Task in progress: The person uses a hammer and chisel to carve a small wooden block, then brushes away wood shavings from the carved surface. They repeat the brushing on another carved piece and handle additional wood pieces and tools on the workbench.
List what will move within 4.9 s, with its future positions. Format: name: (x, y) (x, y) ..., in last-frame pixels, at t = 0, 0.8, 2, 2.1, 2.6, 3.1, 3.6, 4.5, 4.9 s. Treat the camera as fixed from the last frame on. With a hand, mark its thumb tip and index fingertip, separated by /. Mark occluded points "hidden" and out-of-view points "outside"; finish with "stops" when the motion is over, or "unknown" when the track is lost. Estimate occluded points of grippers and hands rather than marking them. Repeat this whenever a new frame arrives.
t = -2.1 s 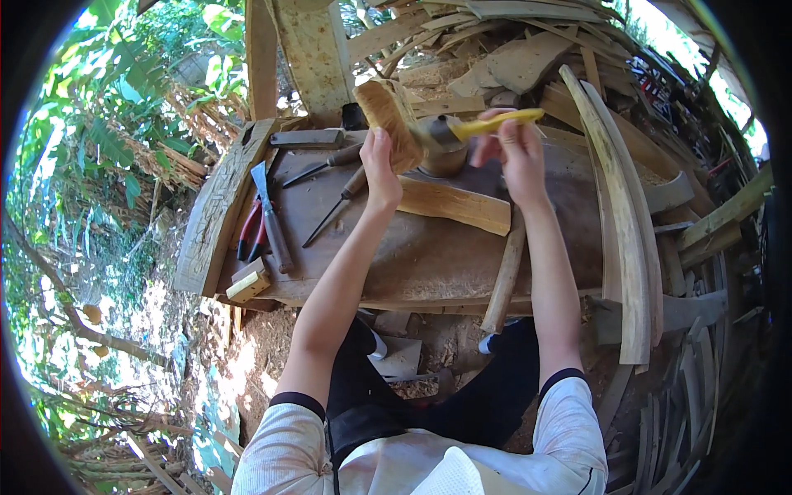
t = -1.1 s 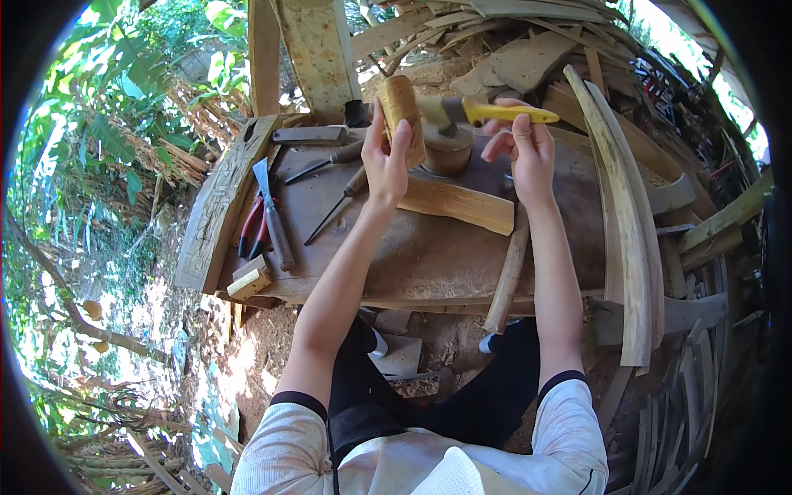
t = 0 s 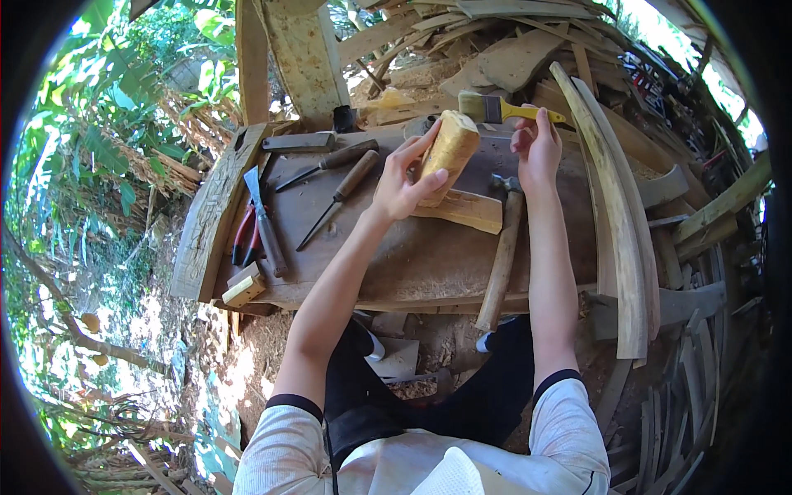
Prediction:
carved wooden block: (449, 153) (396, 126) (396, 148) (399, 148) (394, 154) (403, 160) (400, 156) (391, 157) (392, 156)
yellow-handled brush: (507, 110) (474, 111) (460, 126) (463, 127) (473, 108) (461, 134) (463, 123) (453, 154) (458, 148)
left hand: (446, 173)/(439, 121) (365, 124)/(394, 110) (366, 118)/(396, 119) (369, 119)/(395, 114) (358, 119)/(415, 115) (373, 123)/(423, 121) (368, 121)/(419, 122) (351, 121)/(411, 117) (347, 121)/(406, 113)
right hand: (541, 106)/(520, 105) (519, 107)/(493, 105) (507, 112)/(476, 112) (506, 113)/(475, 112) (513, 108)/(485, 107) (507, 111)/(478, 111) (510, 111)/(479, 113) (489, 118)/(461, 127) (496, 114)/(469, 121)

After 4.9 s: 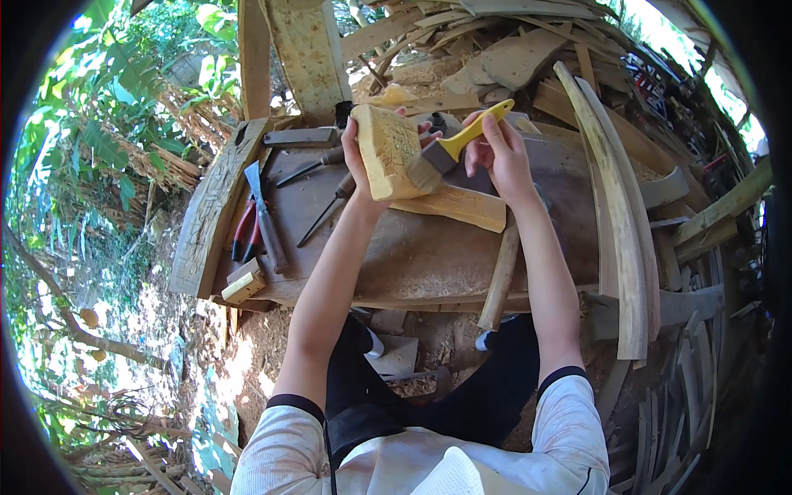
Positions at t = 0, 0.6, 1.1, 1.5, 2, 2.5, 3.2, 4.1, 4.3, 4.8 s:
carved wooden block: (389, 152) (387, 151) (383, 151) (385, 151) (399, 158) (401, 175) (314, 228) (344, 230) stops
yellow-handled brush: (457, 145) (461, 143) (461, 141) (456, 131) (455, 123) (494, 138) (470, 166) (472, 178) stops
dark-handled chisel: (318, 162) (318, 162) (318, 162) (318, 162) (318, 162) (318, 162) (318, 162) (371, 154) (371, 151) (375, 141)
brown-handled chisel: (334, 199) (334, 199) (334, 199) (334, 199) (334, 199) (334, 199) (334, 199) (375, 168) (374, 166) (377, 154)
left hand: (343, 116)/(404, 109) (338, 115)/(405, 108) (335, 117)/(400, 107) (338, 117)/(394, 109) (349, 120)/(395, 107) (386, 147)/(331, 106) (318, 192)/(269, 164) (358, 174)/(337, 131) (362, 173)/(337, 133) (362, 166)/(340, 151)
right hand: (496, 111)/(469, 117) (494, 109)/(470, 116) (496, 109)/(470, 114) (490, 112)/(466, 115) (496, 108)/(474, 110) (519, 106)/(502, 123) (469, 142)/(480, 142) (462, 145)/(474, 135) stops

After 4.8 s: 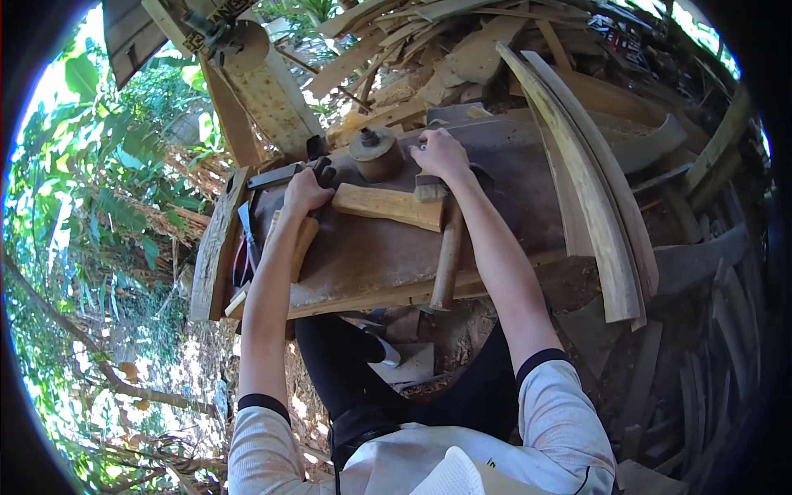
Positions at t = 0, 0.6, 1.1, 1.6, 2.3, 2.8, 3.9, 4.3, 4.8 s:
carved wooden block: (301, 245) (301, 245) (301, 245) (301, 245) (301, 245) (309, 228) (206, 261) stops
dark-handled chisel: (318, 167) (313, 148) (340, 133) (381, 146) (377, 185) (288, 207) (187, 232) (314, 200) (358, 201)
brown-handled chisel: (327, 177) (314, 161) (342, 151) (380, 164) (363, 205) (295, 219) (195, 239) (318, 210) (357, 212)
left hand: (332, 190)/(313, 181) (319, 174)/(301, 165) (339, 162)/(324, 138) (373, 176)/(369, 142) (363, 220)/(373, 182) (316, 239)/(289, 214) (209, 250)/(188, 242) (332, 218)/(329, 178) (370, 219)/(369, 187)

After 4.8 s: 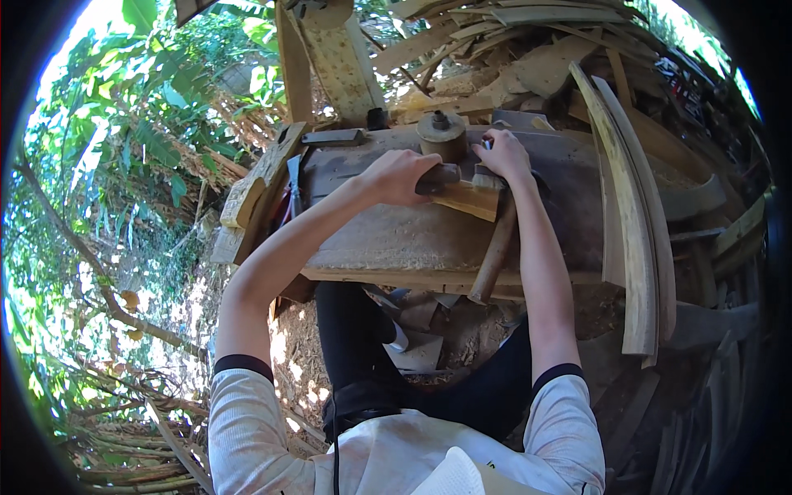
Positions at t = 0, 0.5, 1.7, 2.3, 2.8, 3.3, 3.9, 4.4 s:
yellow-handled brush: (486, 170) (475, 172) (464, 165) (464, 165) (464, 165) (464, 165) (464, 165) (540, 162)
short wooden slab: (458, 197) (321, 117) (274, 147) stops
dark-handled chisel: (441, 174) (293, 112) (323, 171) (308, 327) (303, 334) (308, 333) (316, 328) (322, 333)
brown-handled chisel: (427, 187) (295, 127) (322, 189) (299, 321) (292, 327) (296, 327) (304, 321) (310, 327)
wooden-handled hammer: (499, 244) (499, 244) (499, 244) (530, 215) (587, 179) (594, 188) stops
round reddish sanding disc: (552, 226) (552, 226) (552, 226) (552, 226) (552, 226) (542, 229) (583, 197) (583, 197)
left hand: (427, 198)/(433, 168) (309, 136)/(294, 114) (325, 204)/(318, 185) (324, 336)/(317, 321) (316, 339)/(309, 325) (320, 337)/(312, 323) (329, 331)/(320, 318) (335, 337)/(327, 324)
right hand: (475, 147)/(486, 137) (481, 145)/(491, 137) (499, 124)/(516, 134) (525, 216)/(542, 225) (579, 182)/(597, 183) (534, 235)/(548, 209) (445, 199)/(460, 174) (520, 192)/(524, 181)

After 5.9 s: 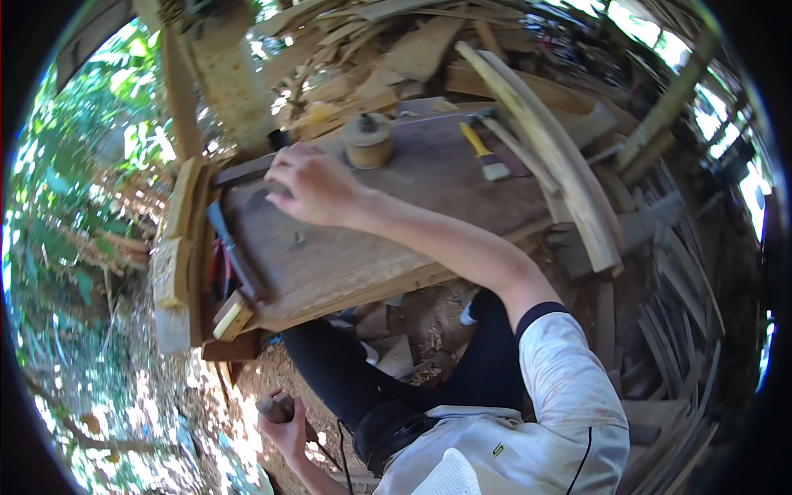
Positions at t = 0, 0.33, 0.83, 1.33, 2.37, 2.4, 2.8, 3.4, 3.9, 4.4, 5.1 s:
dark-handled chisel: (283, 406) (292, 383) (292, 379) (301, 379) (308, 382) (308, 380) (307, 381) (312, 373) (452, 353) (451, 313) (449, 245)
brown-handled chisel: (270, 407) (280, 382) (278, 380) (286, 385) (295, 386) (295, 384) (295, 385) (299, 378) (415, 374) (458, 354) (409, 361)
long curved wooden plank: (564, 140) (564, 140) (575, 148) (593, 113) (383, 230) (384, 228) (402, 222) (402, 207) (416, 204) stops
left hand: (297, 398)/(280, 390) (305, 375)/(290, 365) (305, 372)/(290, 365) (313, 371)/(299, 365) (320, 373)/(304, 364) (320, 372)/(304, 364) (321, 372)/(304, 364) (326, 366)/(308, 357) (437, 369)/(448, 341) (480, 361)/(507, 342) (441, 353)/(435, 338)
right hand: (278, 193)/(281, 174) (582, 148)/(596, 142) (613, 197)/(615, 223) (643, 207)/(628, 219) (477, 309)/(476, 321) (477, 310)/(476, 321) (510, 279)/(502, 275) (529, 272)/(528, 261) (457, 349)/(453, 312) (453, 330)/(457, 304) (447, 259)/(442, 233)

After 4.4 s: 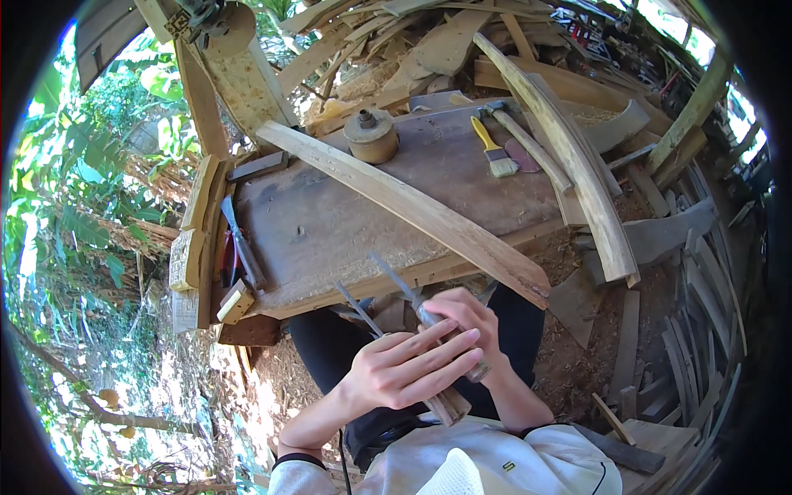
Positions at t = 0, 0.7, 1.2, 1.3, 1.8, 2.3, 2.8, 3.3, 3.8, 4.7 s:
dark-handled chisel: (424, 313) (435, 243) (383, 227) (383, 224) (377, 226) (377, 223) (375, 219) stops
brown-handled chisel: (403, 355) (361, 356) (375, 352) (375, 349) (353, 307) (308, 254) (287, 249) (281, 255) stops
left hand: (448, 365)/(473, 349) (414, 353)/(402, 337) (419, 349)/(412, 331) (419, 349)/(415, 331) (368, 302)/(360, 280) (327, 269)/(331, 243) (305, 270)/(304, 239) (338, 286)/(339, 244) (248, 293)/(228, 276) (190, 250)/(153, 249)
right hand: (427, 331)/(431, 304) (435, 257)/(427, 230) (397, 244)/(379, 223) (395, 241)/(379, 221) (370, 262)/(366, 235) (369, 268)/(374, 241) (376, 261)/(371, 237) (367, 267)/(374, 232) stops

